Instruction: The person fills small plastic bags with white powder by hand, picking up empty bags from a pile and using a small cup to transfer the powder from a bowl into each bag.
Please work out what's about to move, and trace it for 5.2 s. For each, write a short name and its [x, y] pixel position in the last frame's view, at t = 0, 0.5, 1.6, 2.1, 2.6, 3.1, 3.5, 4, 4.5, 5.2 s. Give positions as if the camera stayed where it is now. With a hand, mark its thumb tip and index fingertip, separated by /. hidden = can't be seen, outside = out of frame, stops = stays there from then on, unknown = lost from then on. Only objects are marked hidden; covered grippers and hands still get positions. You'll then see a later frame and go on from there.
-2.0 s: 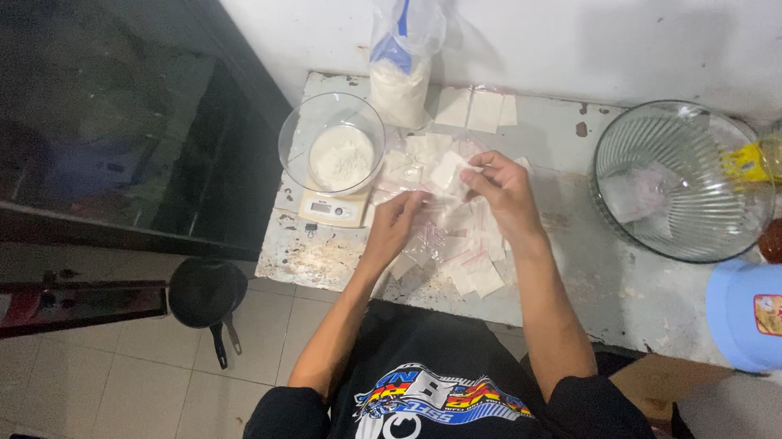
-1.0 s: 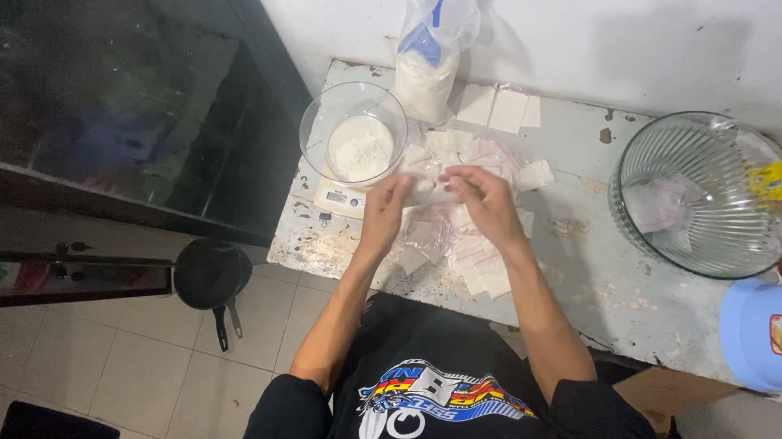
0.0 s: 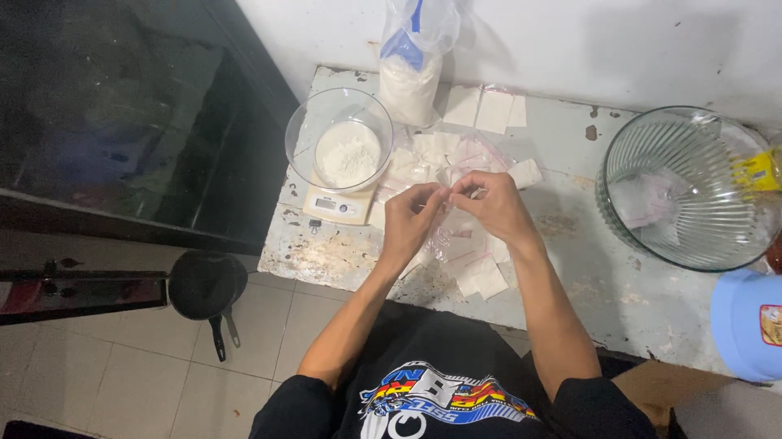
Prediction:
small clear zip bag of white powder: [445, 204] [440, 201] [446, 203] [442, 200] [443, 189] [441, 188] [437, 189] [406, 172] [315, 133] [312, 111]
left hand: [447, 191]/[443, 188] [438, 191]/[442, 187] [444, 193]/[449, 189] [440, 190]/[442, 197] [448, 197]/[435, 168] [451, 196]/[441, 162] [450, 198]/[439, 167] [408, 193]/[385, 158] [276, 113]/[311, 106] [275, 76]/[323, 105]
right hand: [450, 200]/[451, 192] [444, 200]/[448, 194] [453, 199]/[453, 195] [446, 193]/[444, 187] [458, 179]/[460, 176] [453, 184]/[455, 174] [456, 188]/[447, 180] [424, 166]/[423, 161] [331, 136]/[328, 127] [338, 129]/[331, 130]

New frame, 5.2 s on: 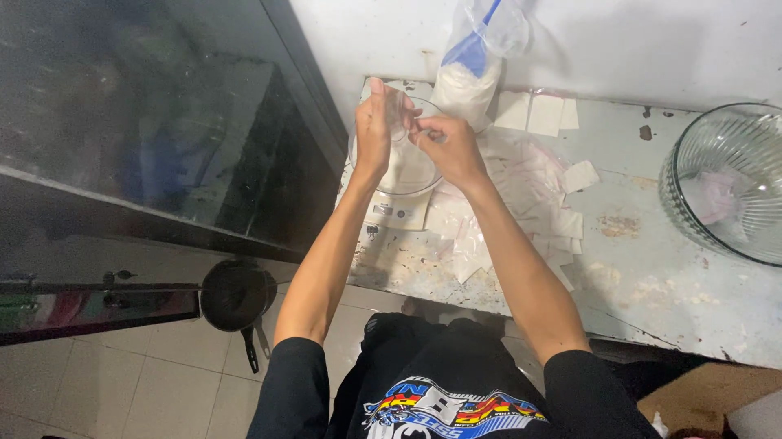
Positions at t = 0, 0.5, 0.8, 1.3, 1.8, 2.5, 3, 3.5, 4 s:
small clear zip bag of white powder: [396, 117] [400, 124] [406, 130] [408, 131] [410, 133] [410, 136] [411, 135] [415, 133] [420, 129]
left hand: [376, 83]/[411, 111] [336, 109]/[360, 80] [385, 143]/[356, 118] [378, 145]/[350, 120] [392, 149]/[384, 122] [402, 146]/[404, 144] [400, 146]/[402, 145] [405, 143]/[403, 143] [413, 146]/[411, 144]
right hand: [414, 135]/[406, 136] [428, 128]/[424, 128] [425, 129]/[423, 123] [426, 131]/[424, 125] [422, 135]/[422, 129] [426, 146]/[425, 142] [425, 139]/[425, 134] [426, 138]/[426, 138] [424, 142]/[425, 142]

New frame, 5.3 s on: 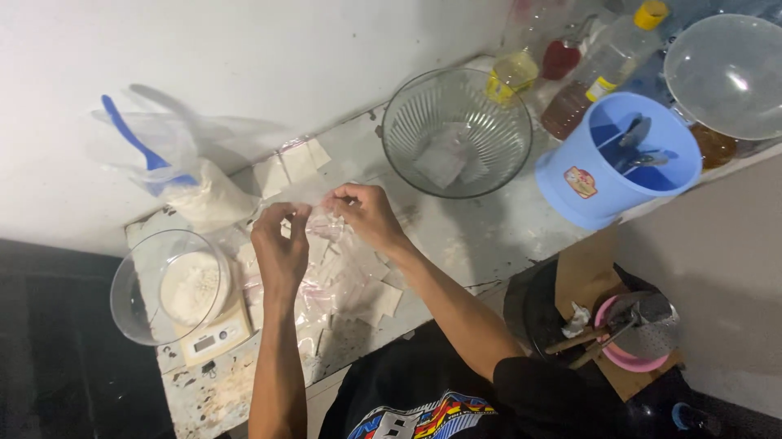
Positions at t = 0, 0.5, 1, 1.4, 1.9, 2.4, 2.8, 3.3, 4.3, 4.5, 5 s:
small clear zip bag of white powder: [313, 198] [435, 158] [439, 159] hidden hidden hidden hidden hidden hidden hidden hidden
small clear zip bag of white powder: hidden hidden hidden [304, 249] [310, 234] [290, 236] [275, 254] [246, 277] [269, 285] [270, 282] [247, 295]
left hand: [308, 206]/[306, 212] [413, 154]/[412, 160] [300, 218]/[296, 210] [293, 282]/[287, 269] [289, 266]/[283, 256] [285, 245]/[293, 258] [281, 260]/[288, 275] [243, 284]/[224, 277] [256, 283]/[265, 280] [260, 292]/[262, 294] [263, 296]/[225, 278]
right hand: [326, 202]/[326, 202] [369, 237]/[364, 234] [344, 252]/[338, 245] [308, 254]/[314, 238] [314, 237]/[320, 229] [299, 233]/[300, 226] [281, 247]/[278, 248] [262, 266]/[258, 261] [268, 280]/[267, 276] [270, 263]/[273, 262] [249, 287]/[252, 279]

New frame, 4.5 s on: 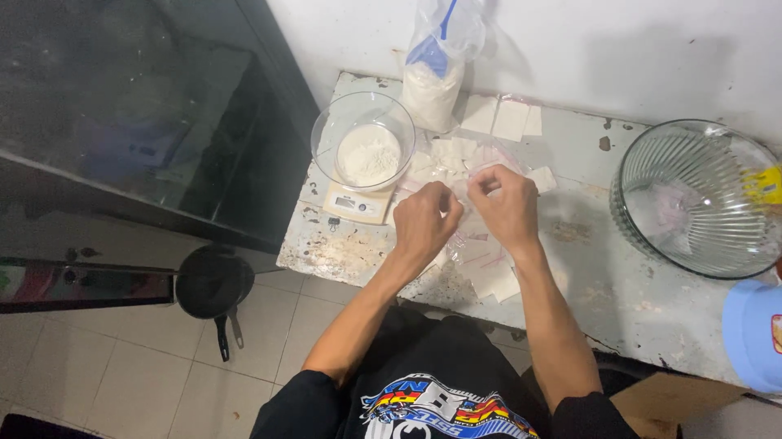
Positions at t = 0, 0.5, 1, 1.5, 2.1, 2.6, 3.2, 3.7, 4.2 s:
small clear zip bag of white powder: [462, 198] [442, 194] [425, 192] [373, 146] [347, 131] [353, 124] [348, 125] [364, 124] [359, 127]
left hand: [454, 199]/[449, 202] [449, 204]/[445, 168] [432, 202]/[430, 172] [374, 171]/[358, 145] [294, 90]/[337, 99] [311, 90]/[376, 110] [352, 98]/[363, 103] [343, 103]/[343, 86] [348, 129]/[348, 128]
right hand: [470, 183]/[473, 184] [450, 188]/[454, 185] [432, 188]/[427, 186] [397, 135]/[402, 133] [375, 140]/[373, 128] [377, 142]/[378, 128] [369, 141]/[364, 128] [380, 133]/[379, 130] [378, 128]/[379, 120]

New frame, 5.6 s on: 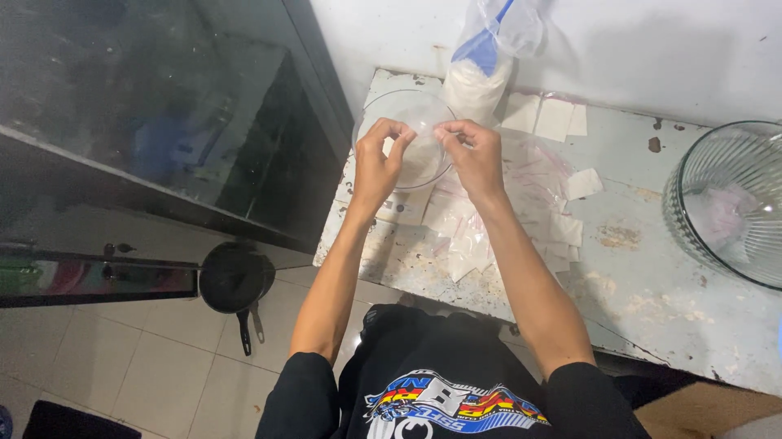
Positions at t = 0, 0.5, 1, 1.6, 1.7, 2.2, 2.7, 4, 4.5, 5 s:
small clear zip bag of white powder: [423, 127] [426, 125] [500, 139] [742, 199] [738, 217] [736, 222] [736, 222] hidden hidden hidden
small clear zip bag of white powder: hidden hidden hidden hidden hidden hidden [537, 244] [518, 197] [507, 206] [511, 205]
left hand: [414, 133]/[413, 133] [419, 133]/[419, 135] [503, 147]/[499, 148] [589, 231]/[582, 222] [581, 231]/[578, 220] [536, 227]/[543, 220] [534, 242]/[539, 234] [512, 184]/[506, 184] [509, 188]/[510, 188] [502, 194]/[493, 199]
right hand: [436, 130]/[436, 124] [437, 135]/[439, 131] [518, 148]/[515, 146] outside outside [622, 247]/[615, 237] [546, 239]/[551, 233] [528, 197]/[525, 191] [508, 200]/[510, 193] [519, 188]/[522, 185]

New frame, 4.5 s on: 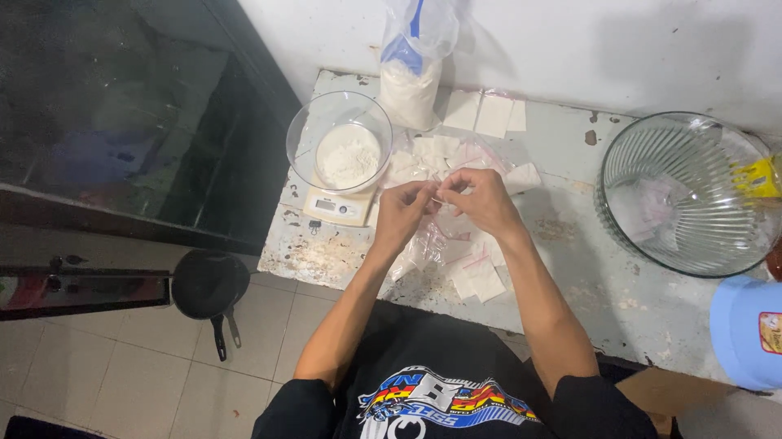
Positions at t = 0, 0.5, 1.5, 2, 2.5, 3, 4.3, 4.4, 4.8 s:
small clear zip bag of white powder: [436, 204] [440, 203] [432, 192] [411, 185] [318, 136] [307, 139] [332, 135] [332, 126] [333, 134]
left hand: [435, 185]/[439, 186] [431, 192]/[424, 197] [446, 199]/[433, 172] [426, 190]/[406, 166] [269, 129]/[300, 108] [237, 128]/[279, 112] [264, 106]/[330, 98] [254, 109]/[305, 79] [323, 140]/[324, 136]
right hand: [436, 198]/[439, 191] [447, 185]/[450, 182] [448, 190]/[441, 187] [436, 178]/[433, 169] [336, 150]/[335, 139] [325, 150]/[326, 143] [347, 142]/[345, 148] [352, 135]/[350, 136] [350, 135]/[347, 133]

